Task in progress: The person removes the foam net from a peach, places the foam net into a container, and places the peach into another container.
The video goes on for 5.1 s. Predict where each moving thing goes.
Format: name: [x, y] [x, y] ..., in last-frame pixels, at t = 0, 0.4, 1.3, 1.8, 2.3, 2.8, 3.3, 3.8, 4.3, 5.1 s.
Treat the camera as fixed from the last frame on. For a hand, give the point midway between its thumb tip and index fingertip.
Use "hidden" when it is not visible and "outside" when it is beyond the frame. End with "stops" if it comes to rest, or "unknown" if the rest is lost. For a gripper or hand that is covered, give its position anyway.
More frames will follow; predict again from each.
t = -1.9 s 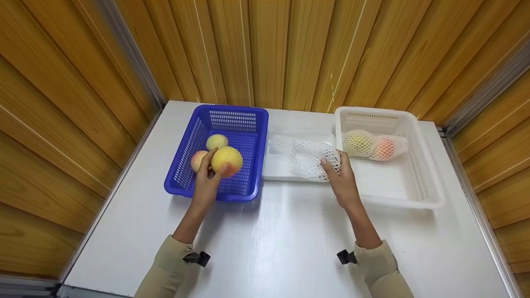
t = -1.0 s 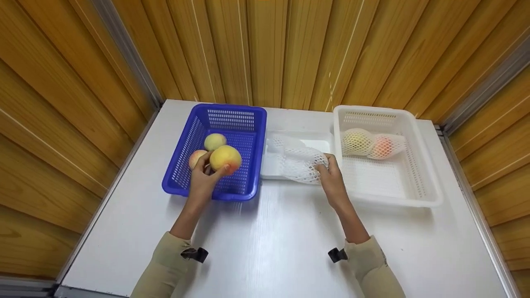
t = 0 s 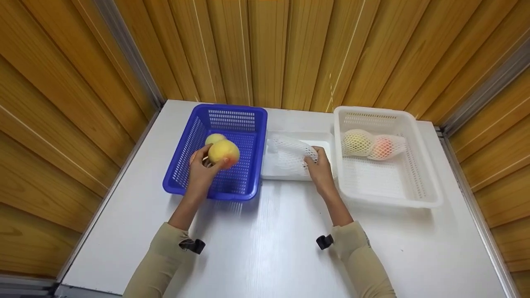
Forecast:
yellow peach: [224, 154] [221, 147] [225, 146] [228, 146] [231, 155] [232, 159] stops
white foam net: [294, 157] [290, 157] [289, 157] [289, 157] [286, 155] [284, 153] stops
left hand: [224, 154] [222, 146] [227, 144] [231, 144] [235, 153] [239, 161] stops
right hand: [312, 155] [309, 155] [308, 161] [308, 162] [300, 167] [290, 166] [281, 172] [281, 168] [270, 170] [274, 166]

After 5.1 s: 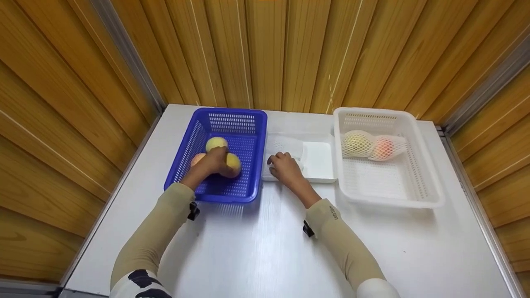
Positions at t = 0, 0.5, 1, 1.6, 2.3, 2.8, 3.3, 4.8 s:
left hand: [237, 165] [237, 165] [234, 164] [240, 172] [255, 181] [267, 180] [274, 183] [341, 184]
right hand: [274, 168] [274, 168] [283, 167] [296, 168] [331, 164] [351, 163] [367, 164] [387, 156]

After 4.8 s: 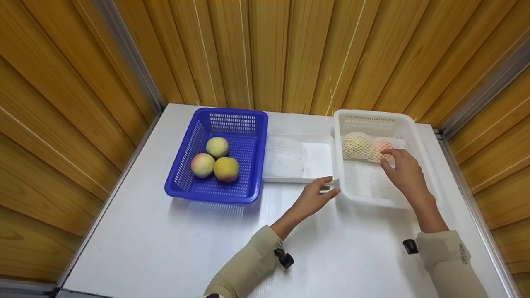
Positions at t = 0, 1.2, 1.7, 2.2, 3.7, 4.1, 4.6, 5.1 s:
white foam net: [387, 147] [387, 147] [387, 147] [387, 147] [374, 151] [381, 160] [384, 158] [385, 152]
left hand: [342, 186] [353, 183] stops
right hand: [387, 158] [406, 136] [402, 139] [398, 143] [377, 147] [382, 154] [385, 154] [387, 149]

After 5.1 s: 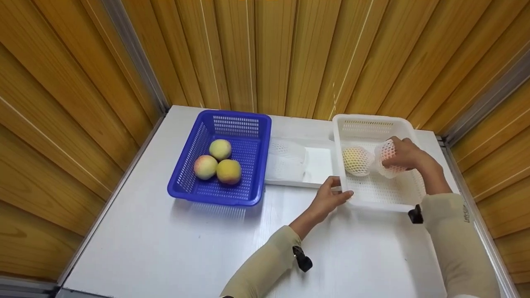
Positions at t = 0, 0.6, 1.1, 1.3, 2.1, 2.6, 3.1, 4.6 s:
red and cream peach: [392, 156] [394, 150] [391, 145] [388, 144] [369, 148] [355, 154] [334, 165] [300, 206]
white foam net: [388, 158] [390, 151] [387, 147] [384, 147] [365, 150] [351, 155] [329, 165] [297, 206]
left hand: [354, 189] [354, 189] [354, 189] [354, 189] [340, 191] [329, 191] [313, 193] [286, 206]
right hand: [390, 155] [395, 149] [391, 145] [388, 144] [370, 150] [355, 157] [334, 168] [301, 211]

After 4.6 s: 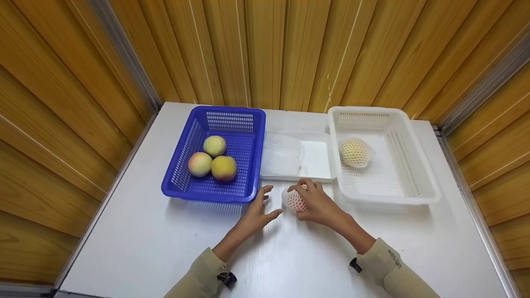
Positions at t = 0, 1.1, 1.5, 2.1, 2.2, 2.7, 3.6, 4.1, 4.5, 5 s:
red and cream peach: [297, 200] [291, 203] [288, 206] [300, 179] [304, 173] [303, 169] [292, 171] [292, 172] [276, 177] [253, 166]
white foam net: [294, 200] [289, 203] [286, 206] [296, 179] [299, 176] [297, 173] [287, 175] [286, 175] [289, 177] [311, 160]
left hand: [282, 201] [276, 202] [277, 203] [283, 204] [285, 202] [282, 182] [292, 180] [290, 182] [280, 180] [259, 169]
right hand: [298, 206] [283, 206] [288, 211] [296, 181] [299, 174] [301, 167] [291, 167] [291, 170] [299, 172] [326, 159]

